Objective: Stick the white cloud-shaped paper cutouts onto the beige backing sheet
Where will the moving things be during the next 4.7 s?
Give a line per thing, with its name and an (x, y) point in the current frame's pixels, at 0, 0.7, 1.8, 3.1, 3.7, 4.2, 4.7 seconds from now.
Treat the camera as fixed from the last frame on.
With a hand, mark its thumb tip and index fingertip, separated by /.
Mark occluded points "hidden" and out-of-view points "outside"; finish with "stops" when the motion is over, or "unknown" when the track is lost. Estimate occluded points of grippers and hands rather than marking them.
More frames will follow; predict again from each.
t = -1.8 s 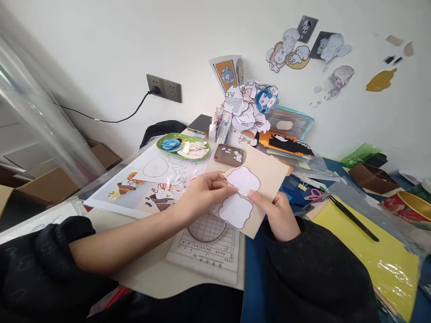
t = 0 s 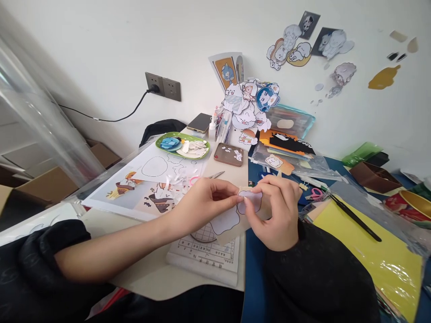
left hand: (245, 200)/(244, 202) (237, 199)/(249, 195) (245, 198)/(249, 187) (243, 195)/(240, 187) (242, 195)/(238, 186) (244, 200)/(240, 185) (242, 199)/(239, 181)
right hand: (250, 196)/(253, 193) (252, 192)/(250, 197) (249, 191)/(252, 193) (266, 183)/(270, 171) (254, 193)/(253, 194) (254, 192)/(254, 196) (249, 196)/(242, 186)

